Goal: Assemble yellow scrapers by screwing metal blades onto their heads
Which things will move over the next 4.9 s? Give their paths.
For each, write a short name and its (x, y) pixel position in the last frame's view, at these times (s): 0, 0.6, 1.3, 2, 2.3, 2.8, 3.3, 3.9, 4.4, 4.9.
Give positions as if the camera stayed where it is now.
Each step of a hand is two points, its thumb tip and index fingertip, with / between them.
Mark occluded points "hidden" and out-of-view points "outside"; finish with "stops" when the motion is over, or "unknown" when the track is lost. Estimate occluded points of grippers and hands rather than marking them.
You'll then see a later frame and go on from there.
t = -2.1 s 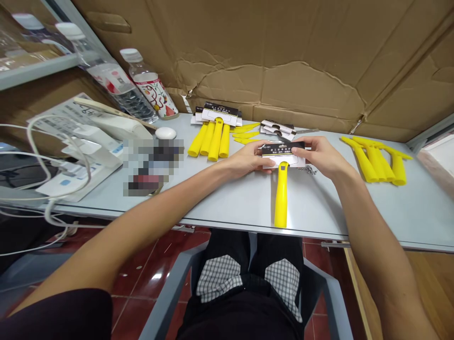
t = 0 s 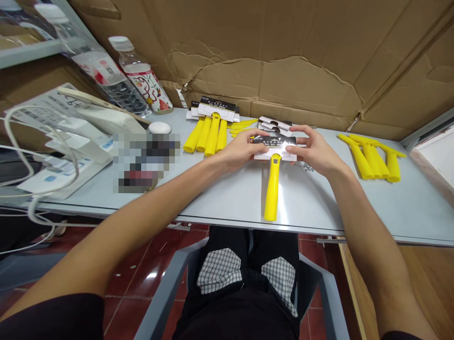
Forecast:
yellow scraper with card sleeve: (273, 176) (276, 170) (270, 177) (271, 174) (271, 174) (271, 174) (272, 170) (248, 153) (201, 126) (209, 136)
left hand: (269, 150)/(271, 136) (266, 148)/(262, 135) (264, 153)/(265, 154) (257, 174)/(257, 162) (256, 179)/(254, 162) (254, 180)/(252, 162) (285, 171)/(277, 163) (254, 151)/(258, 143) (212, 121)/(213, 112) (240, 119)/(242, 111)
right hand: (283, 151)/(288, 130) (271, 168)/(274, 147) (280, 159)/(293, 172) (285, 181)/(286, 164) (282, 186)/(286, 167) (283, 186)/(288, 168) (289, 187)/(285, 183) (288, 187)/(285, 185) (288, 187)/(285, 185) (300, 170)/(295, 169)

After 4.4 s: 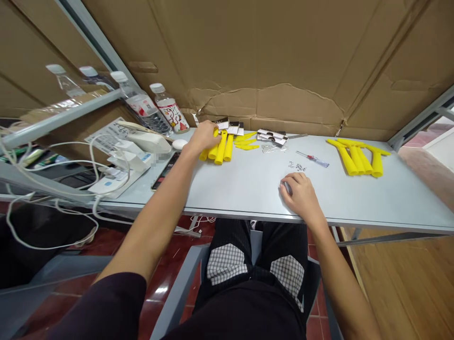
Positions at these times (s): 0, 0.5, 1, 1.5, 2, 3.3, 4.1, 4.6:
yellow scraper with card sleeve: (211, 140) (217, 146) (216, 138) stops
yellow T-shaped scraper handle: (345, 157) (345, 157) (345, 156) (322, 140) (273, 173) (275, 181) stops
left hand: (219, 135)/(220, 128) (241, 132)/(242, 126) (261, 149)/(263, 150) (269, 145)/(268, 145) (270, 151)/(270, 154) (249, 133)/(251, 136) (265, 154)/(266, 151) (267, 164)/(267, 160)
right hand: (282, 184)/(280, 183) (290, 169)/(288, 168) (332, 142)/(345, 147) (314, 137)/(317, 137) (270, 154)/(281, 161) (309, 134)/(306, 143) (295, 155)/(293, 155) (288, 153)/(283, 154)

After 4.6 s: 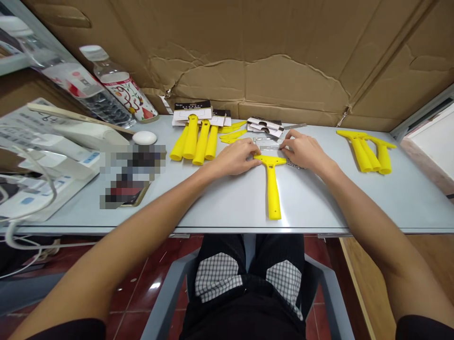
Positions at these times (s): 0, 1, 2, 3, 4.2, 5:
metal scraper blade: (268, 146) (282, 133) (273, 143) (272, 148) stops
left hand: (261, 162)/(260, 158) (265, 151)/(265, 145) (269, 153)/(270, 147) (273, 154)/(273, 149) (261, 149)/(252, 139) (260, 148)/(255, 138)
right hand: (285, 149)/(280, 149) (290, 140)/(287, 142) (282, 146)/(284, 153) (279, 153)/(278, 156) (274, 153)/(278, 152) (280, 151)/(281, 146)

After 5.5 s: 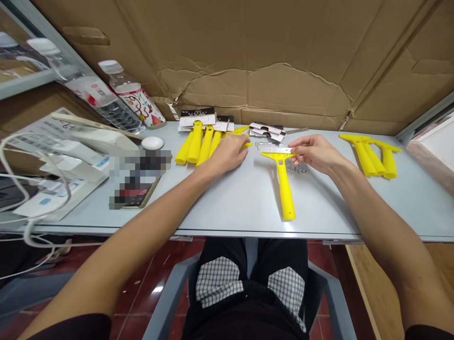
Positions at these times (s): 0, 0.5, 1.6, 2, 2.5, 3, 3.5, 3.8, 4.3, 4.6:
yellow plastic clamp plate: (248, 144) hidden (270, 153) (275, 154) (275, 154) (273, 157) (273, 154) (272, 151) (272, 155) (272, 156)
right hand: (291, 153)/(290, 148) (287, 155)/(287, 150) (286, 155)/(286, 150) (286, 154)/(285, 151) (286, 153)/(288, 150) (286, 151)/(286, 151) (285, 153)/(289, 148) (287, 152)/(289, 143) (288, 153)/(290, 150) (304, 158)/(299, 155)

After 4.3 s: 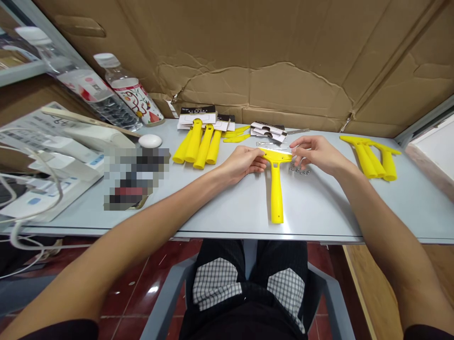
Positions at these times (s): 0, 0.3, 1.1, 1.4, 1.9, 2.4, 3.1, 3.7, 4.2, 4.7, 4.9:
yellow T-shaped scraper handle: (276, 185) (277, 186) (283, 195) (282, 196) (283, 195) (283, 194) (283, 194) (283, 194) (282, 189) (276, 185) (269, 185)
left hand: (264, 154)/(267, 158) (265, 154)/(267, 159) (273, 160)/(275, 166) (273, 160)/(275, 166) (273, 158)/(275, 165) (273, 159)/(275, 165) (273, 159)/(275, 165) (272, 159)/(275, 165) (270, 154)/(271, 161) (268, 150)/(270, 155) (267, 148)/(267, 154)
right hand: (289, 154)/(292, 151) (305, 158)/(300, 156) (281, 156)/(279, 157) (276, 159)/(272, 161) (290, 158)/(274, 162) (290, 160)/(272, 162) (290, 160)/(272, 162) (291, 155)/(277, 155) (307, 149)/(298, 148) (278, 157)/(280, 157) (277, 160)/(280, 158)

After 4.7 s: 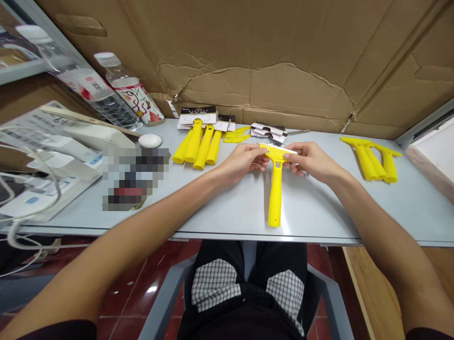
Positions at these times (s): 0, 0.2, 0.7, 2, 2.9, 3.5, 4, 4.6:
yellow T-shaped scraper handle: (276, 186) (269, 186) (261, 174) (254, 175) (252, 171) (252, 172) (253, 176) (254, 176)
left hand: (269, 150)/(270, 156) (267, 149)/(267, 155) (275, 172)/(274, 144) (268, 173)/(275, 155) (277, 164)/(271, 159) (275, 164)/(270, 161) (279, 170)/(273, 167) (281, 172)/(277, 169)
right hand: (278, 158)/(281, 158) (277, 161)/(281, 159) (277, 158)/(285, 154) (288, 139)/(290, 149) (305, 168)/(302, 170) (292, 157)/(298, 157) (284, 163)/(291, 154) (287, 162)/(289, 155)

